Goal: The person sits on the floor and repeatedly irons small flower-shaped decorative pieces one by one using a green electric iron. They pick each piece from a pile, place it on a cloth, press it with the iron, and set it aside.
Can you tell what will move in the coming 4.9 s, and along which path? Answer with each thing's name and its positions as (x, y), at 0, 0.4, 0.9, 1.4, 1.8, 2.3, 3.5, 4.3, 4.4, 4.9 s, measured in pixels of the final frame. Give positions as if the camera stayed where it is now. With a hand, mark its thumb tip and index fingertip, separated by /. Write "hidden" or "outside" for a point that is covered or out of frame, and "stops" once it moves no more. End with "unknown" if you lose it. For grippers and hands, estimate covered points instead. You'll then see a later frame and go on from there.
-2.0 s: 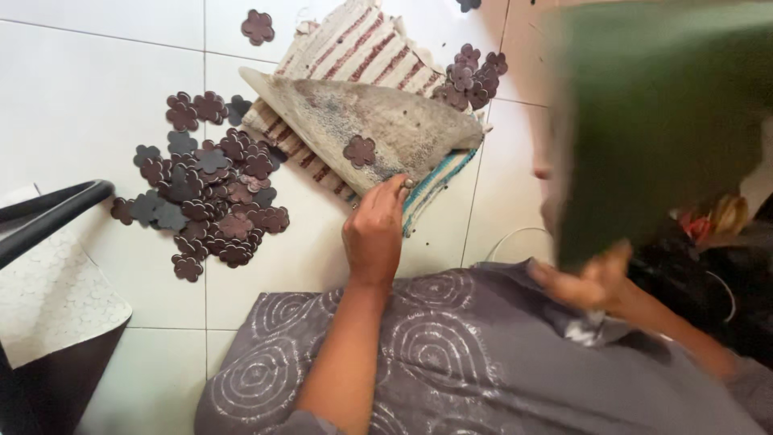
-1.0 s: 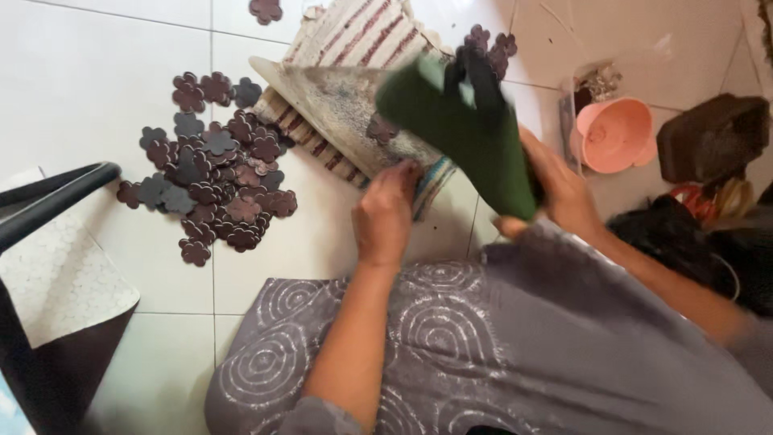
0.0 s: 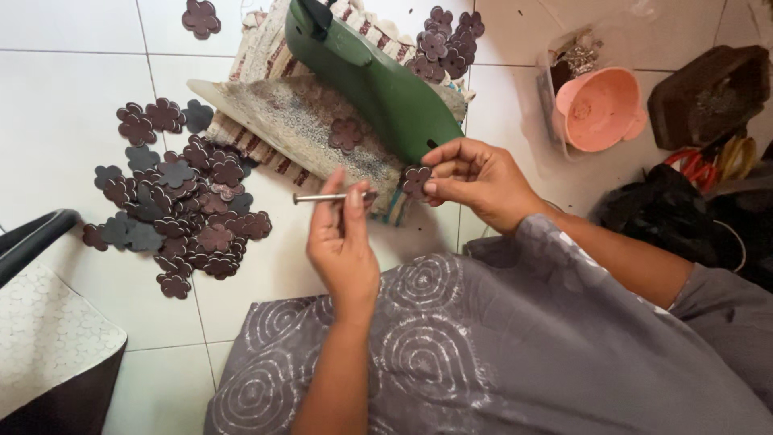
green plastic shoe last: (377, 82) (377, 82) (377, 82) (377, 82) (360, 72) (407, 70) (403, 72) (656, 171) (451, 179) (673, 150)
large metal nail: (331, 197) (338, 258) (330, 235) (324, 226) (314, 207) (332, 196) (358, 191) (385, 177) stops
brown leather flower piece: (417, 182) (422, 45) stops
left hand: (354, 197)/(341, 175) (335, 255)/(338, 241) (330, 232)/(329, 218) (329, 227)/(319, 208) (333, 207)/(315, 189) (347, 193)/(337, 181) (367, 187)/(362, 177) (375, 191)/(377, 167) (378, 192)/(376, 174) (374, 184)/(377, 161)
right hand: (436, 184)/(430, 162) (417, 105)/(409, 78) (359, 149)/(330, 123) (390, 168)/(388, 172) (385, 157)/(396, 53) (439, 149)/(454, 55) (436, 154)/(455, 62) (524, 241)/(532, 135) (483, 243)/(493, 155) (522, 281)/(524, 171)

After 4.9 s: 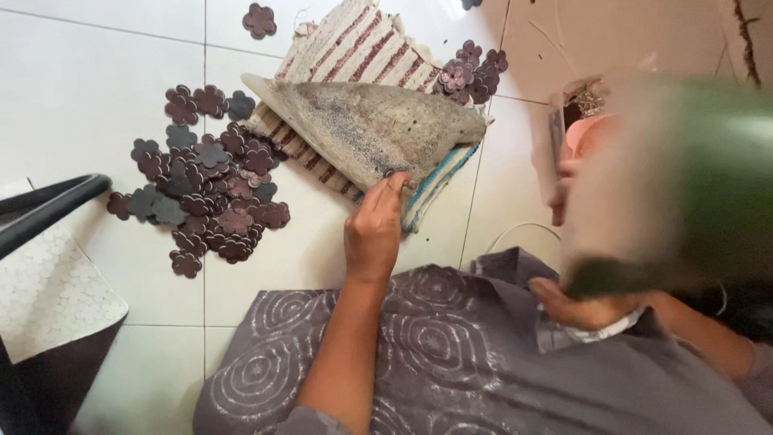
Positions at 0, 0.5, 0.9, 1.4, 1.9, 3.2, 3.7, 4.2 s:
green plastic shoe last: (676, 187) (560, 174) (454, 180) (410, 124) (417, 103) stops
large metal nail: (408, 184) (408, 185) (399, 196) (386, 213) (381, 207) (290, 236) (286, 228) (314, 217)
brown leather flower piece: (394, 174) (400, 181) (405, 187) (410, 193) (427, 210) (452, 72) stops
left hand: (394, 194)/(401, 173) (396, 198)/(398, 180) (395, 194)/(398, 179) (402, 206)/(399, 192) (400, 205)/(394, 198) (295, 234)/(291, 221) (295, 223)/(288, 210) (322, 215)/(316, 198)
right hand: (528, 296)/(543, 193) (526, 289)/(538, 193) (492, 249)/(506, 165) (449, 188)/(454, 116) (443, 209)/(437, 186) outside unknown

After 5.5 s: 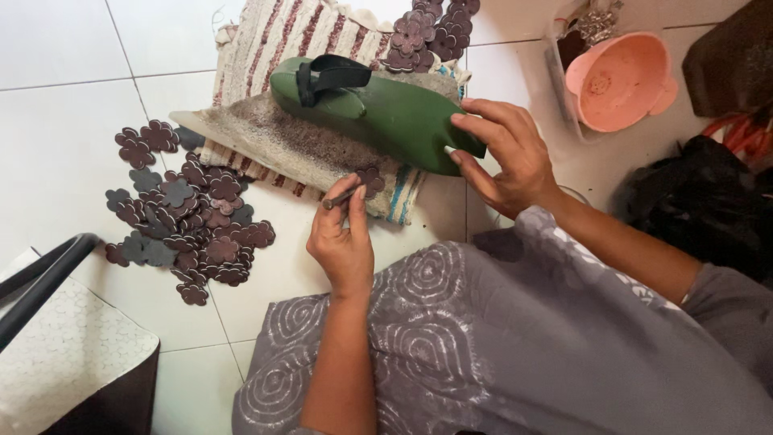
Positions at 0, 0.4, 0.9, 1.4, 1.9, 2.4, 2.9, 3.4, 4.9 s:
green plastic shoe last: (377, 115) (357, 106) (414, 127) (434, 167) (441, 171) (440, 170) (420, 176) (361, 98) (376, 103)
large metal nail: (343, 196) (363, 186) (374, 174) hidden hidden hidden hidden (346, 181) (288, 280)
left hand: (360, 191)/(352, 179) (369, 188)/(365, 175) (372, 183)/(365, 165) (379, 181)/(370, 162) (383, 175)/(377, 158) (383, 180)/(382, 165) (385, 182)/(383, 168) (361, 178)/(357, 161) (292, 276)/(285, 258)
right hand: (455, 156)/(459, 116) (406, 178)/(403, 75) (475, 213)/(473, 100) (479, 242)/(476, 139) (496, 258)/(492, 154) (495, 250)/(494, 151) (486, 244)/(481, 137) (414, 159)/(407, 60) (315, 209)/(293, 204)

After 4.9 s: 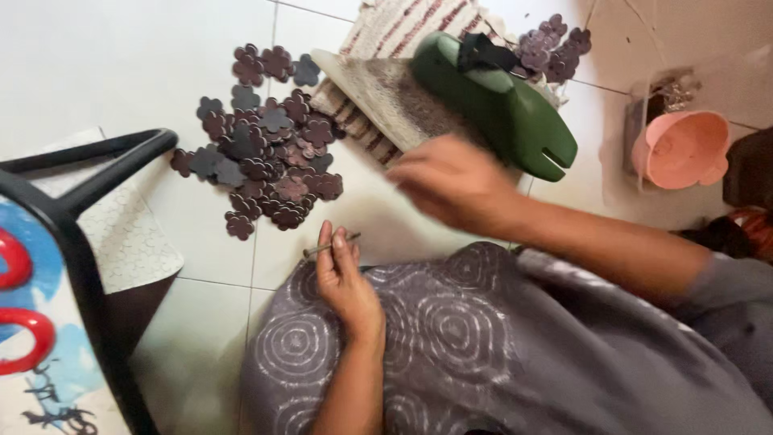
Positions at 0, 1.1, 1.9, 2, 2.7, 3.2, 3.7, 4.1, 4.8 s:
green plastic shoe last: (495, 106) (495, 106) (495, 106) (495, 106) (479, 101) (469, 100) (508, 123) (554, 175) outside
large metal nail: (331, 245) (356, 220) (384, 165) (391, 159) (399, 155) (417, 155) (438, 140) (438, 137) (445, 130)
brown leather flower piece: (326, 186) (454, 173) (446, 138) (446, 138) (446, 138) (446, 138) (446, 138) hidden hidden
left hand: (339, 242)/(332, 225) (364, 217)/(354, 196) (396, 165)/(387, 143) (404, 158)/(395, 137) (415, 150)/(412, 135) (429, 152)/(428, 138) (432, 147)/(434, 129) (432, 147)/(435, 134) (440, 137)/(438, 120)
right hand: (411, 179)/(402, 166) (465, 170)/(461, 159) (463, 170)/(460, 149) (464, 191)/(463, 168) (501, 154)/(527, 106) (479, 175)/(522, 88) (532, 214)/(570, 121) (528, 234)/(564, 138) (564, 237)/(595, 144)

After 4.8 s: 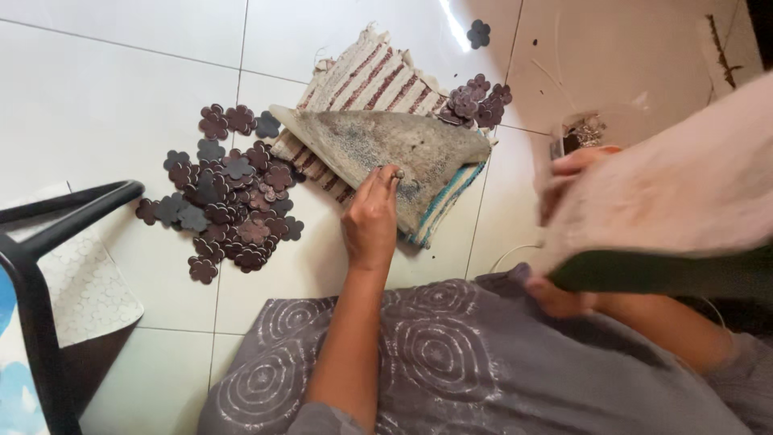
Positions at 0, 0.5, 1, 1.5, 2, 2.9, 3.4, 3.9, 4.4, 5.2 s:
green plastic shoe last: (670, 217) (657, 169) (432, 132) (428, 146) stops
large metal nail: (397, 174) (395, 177) (384, 182) (410, 214) (345, 221) (332, 272) (324, 269) (316, 266) (346, 262) (337, 264)
brown leather flower piece: hidden hidden (387, 173) (442, 195) (453, 197) hidden hidden hidden hidden hidden
brown leather flower piece: hidden hidden hidden hidden hidden hidden hidden (341, 261) (385, 260) hidden
left hand: (394, 180)/(390, 166) (394, 183)/(388, 168) (384, 182)/(383, 170) (421, 208)/(420, 194) (355, 227)/(344, 203) (327, 268)/(329, 259) (314, 280)/(313, 272) (319, 267)/(326, 263) (347, 265)/(351, 259) (340, 262)/(335, 247)
right hand: (508, 263)/(523, 180) (498, 276)/(509, 214) (449, 210)/(472, 126) (437, 213)/(442, 182) (464, 207)/(460, 180) (287, 242)/(273, 225) (289, 267)/(266, 251) (350, 260)/(344, 251) (392, 270)/(388, 255) (396, 218)/(383, 197)

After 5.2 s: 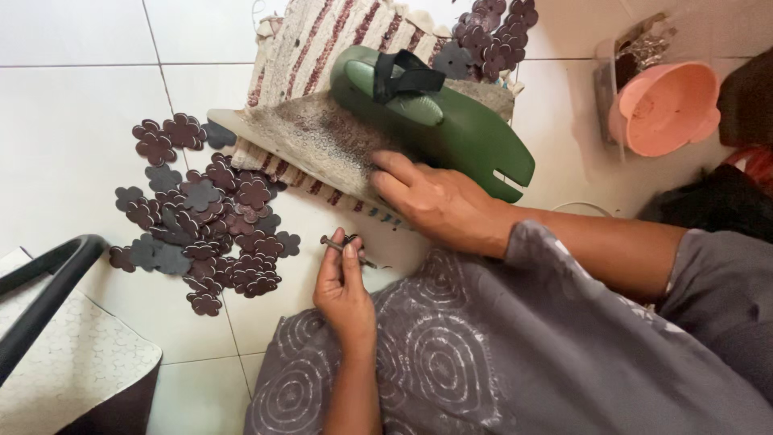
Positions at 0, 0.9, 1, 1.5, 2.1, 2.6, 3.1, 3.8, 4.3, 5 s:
green plastic shoe last: (435, 121) (446, 100) (443, 100) (442, 101) (460, 118) (448, 180) outside (409, 95) (427, 102) (427, 102)
large metal nail: (347, 251) (358, 208) (356, 209) (361, 208) (390, 183) (395, 175) (399, 168) (382, 177) (412, 220) (361, 209)
brown leather flower piece: hidden (397, 182) (397, 182) (397, 182) (397, 182) (397, 182) (397, 182) (397, 182) (451, 193) (429, 200)
left hand: (349, 250)/(340, 232) (371, 201)/(361, 192) (368, 202)/(359, 191) (372, 200)/(365, 190) (391, 183)/(390, 168) (392, 182)/(392, 163) (395, 177)/(395, 158) (388, 176)/(384, 164) (429, 208)/(419, 196) (372, 208)/(367, 191)
right hand: (402, 201)/(381, 180) (474, 171)/(503, 82) (473, 172)/(503, 84) (470, 175)/(503, 85) (505, 202)/(521, 100) (519, 250)/(518, 156) (563, 275)/(571, 181) (463, 174)/(470, 67) (449, 195)/(446, 160) (440, 193)/(431, 164)

